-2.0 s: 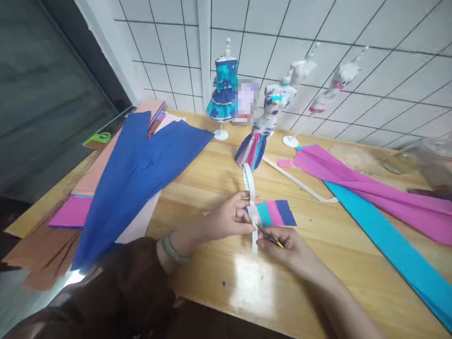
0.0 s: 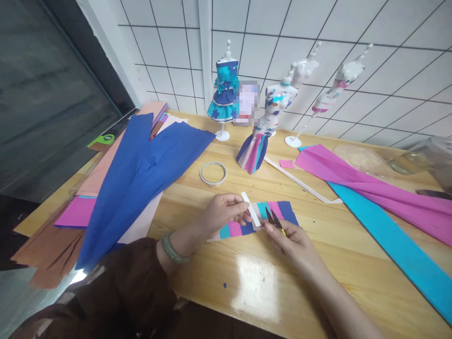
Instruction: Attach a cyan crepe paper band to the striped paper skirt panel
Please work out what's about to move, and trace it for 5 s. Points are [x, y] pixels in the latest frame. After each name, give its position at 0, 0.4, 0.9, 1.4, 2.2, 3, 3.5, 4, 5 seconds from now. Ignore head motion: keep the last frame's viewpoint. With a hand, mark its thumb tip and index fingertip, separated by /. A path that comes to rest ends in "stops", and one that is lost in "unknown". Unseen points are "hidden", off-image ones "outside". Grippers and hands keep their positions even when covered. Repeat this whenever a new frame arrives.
yellow-handled thread snips: [276, 223] [276, 223] [276, 225] [271, 221] [272, 234] [270, 235] [269, 230] [268, 230] [263, 223]
left hand: [254, 205]/[251, 212] [252, 205]/[255, 215] [264, 227]/[259, 232] [258, 215]/[254, 220] [255, 210]/[253, 214] [258, 216]/[255, 220] stops
right hand: [264, 226]/[261, 234] [263, 231]/[265, 236] [261, 232]/[263, 238] [268, 224]/[265, 236] [270, 220]/[257, 234] [266, 221]/[260, 241] [267, 223]/[274, 246] [268, 222]/[277, 248] [266, 222]/[277, 247]

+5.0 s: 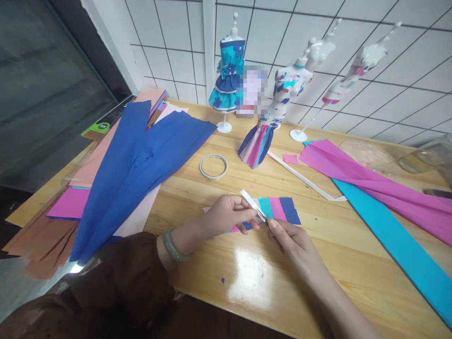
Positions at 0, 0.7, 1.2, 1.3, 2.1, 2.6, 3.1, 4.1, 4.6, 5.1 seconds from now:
yellow-handled thread snips: [265, 220] [264, 219] [264, 219] [264, 219] [265, 219] [271, 228] [271, 229] [281, 220] [281, 219] [274, 233]
left hand: [261, 214]/[257, 216] [260, 213]/[256, 216] [260, 214]/[257, 218] [260, 214]/[257, 218] [259, 207]/[254, 213] [258, 207]/[253, 212] [255, 203]/[251, 210] [261, 213]/[254, 217] [259, 215]/[260, 219] [257, 207]/[253, 210]
right hand: [268, 220]/[278, 245] [267, 220]/[270, 241] [267, 221]/[269, 239] [267, 221]/[270, 239] [266, 219]/[275, 241] [268, 218]/[274, 243] [271, 219]/[258, 232] [265, 224]/[263, 227] [266, 223]/[265, 229] [274, 217]/[259, 233]

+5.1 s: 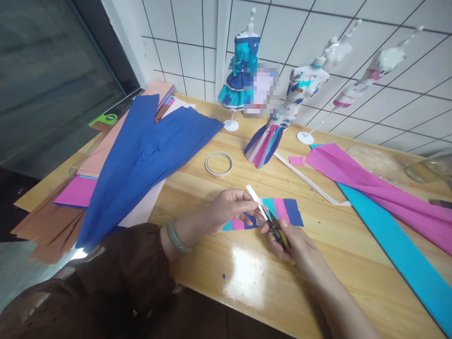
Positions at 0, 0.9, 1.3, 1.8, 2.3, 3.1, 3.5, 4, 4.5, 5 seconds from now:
yellow-handled thread snips: [278, 233] [271, 228] [269, 229] [269, 226] [268, 221] [269, 224] [270, 226] [275, 227] [293, 217] [290, 214]
white tape strip: [257, 202] [262, 211] [261, 212] [261, 211] [262, 212] [263, 211] [262, 211] [258, 207] [260, 213] [263, 216]
left hand: [263, 206]/[258, 208] [266, 218]/[261, 222] [267, 218]/[261, 223] [268, 217]/[262, 223] [268, 218]/[263, 224] [263, 206]/[258, 210] [264, 205]/[257, 210] [255, 198]/[251, 201] [258, 203]/[253, 206] [259, 203]/[255, 205]
right hand: [279, 217]/[263, 232] [270, 216]/[257, 231] [268, 216]/[259, 232] [269, 215]/[261, 232] [268, 216]/[262, 233] [270, 216]/[265, 232] [269, 215]/[267, 235] [279, 214]/[263, 235] [270, 222]/[274, 214] [273, 219]/[272, 210]

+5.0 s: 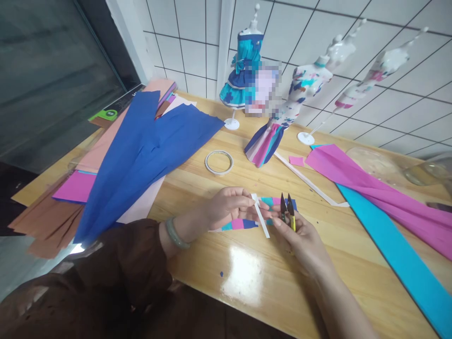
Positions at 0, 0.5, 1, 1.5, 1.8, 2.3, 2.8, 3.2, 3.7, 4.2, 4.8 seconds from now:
yellow-handled thread snips: [288, 213] [273, 230] [268, 225] [265, 223] [266, 223] [266, 222] [266, 222] [288, 225] [298, 218] [344, 212] [348, 220]
white tape strip: [261, 215] [261, 214] [264, 221] [263, 223] [264, 223] [264, 223] [265, 224] [267, 229] [259, 216] [316, 206] [322, 208]
narrow white tape strip: hidden hidden hidden hidden hidden hidden hidden hidden hidden [256, 208] [252, 184]
left hand: [258, 202]/[254, 204] [263, 204]/[253, 205] [265, 212]/[258, 219] [264, 213]/[257, 220] [264, 214]/[258, 221] [265, 213]/[259, 220] [265, 215]/[259, 222] [266, 216]/[258, 217] [255, 206]/[254, 206] [254, 199]/[247, 199] [250, 178]/[244, 183]
right hand: [272, 217]/[271, 209] [273, 216]/[258, 236] [270, 215]/[255, 229] [266, 214]/[261, 235] [266, 214]/[261, 232] [268, 216]/[257, 230] [267, 215]/[261, 233] [298, 215]/[273, 226] [272, 222]/[278, 217] [324, 218]/[328, 222] [329, 221]/[329, 224]

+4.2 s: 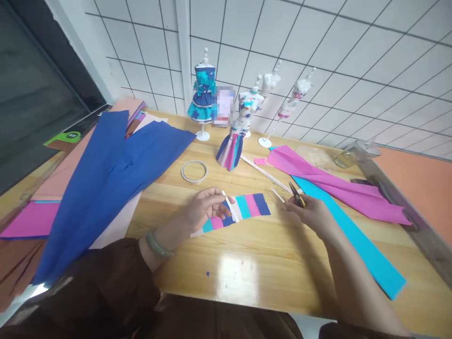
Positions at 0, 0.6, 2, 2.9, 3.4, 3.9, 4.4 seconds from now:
yellow-handled thread snips: [297, 197] [302, 203] [300, 206] stops
narrow white tape strip: [230, 205] [226, 186] [219, 181] [219, 180] [210, 177] [201, 173] hidden
left hand: [226, 198]/[221, 199] [222, 181]/[217, 186] [217, 175]/[218, 175] [218, 178]/[219, 172] [220, 168]/[219, 174] [205, 170]/[204, 169] [205, 174]/[203, 172]

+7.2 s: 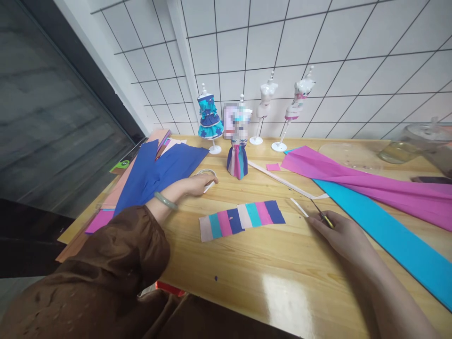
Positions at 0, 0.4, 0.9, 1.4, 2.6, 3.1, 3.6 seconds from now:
yellow-handled thread snips: [323, 216] [325, 215] [308, 222] [318, 205] [322, 211] stops
white tape strip: [299, 207] [300, 206] [282, 217] [273, 212] [278, 224] [287, 218] [278, 222]
left hand: [203, 189]/[218, 184] [203, 188]/[216, 171] [281, 216]/[277, 217] [268, 205]/[263, 214] [276, 217]/[272, 223] [265, 204]/[267, 209] [275, 219]/[271, 227]
right hand: [308, 218]/[316, 225] [308, 218]/[313, 224] [292, 226]/[299, 234] [315, 213]/[311, 213] [289, 232]/[294, 242] [296, 229]/[299, 237] [291, 233]/[293, 244]

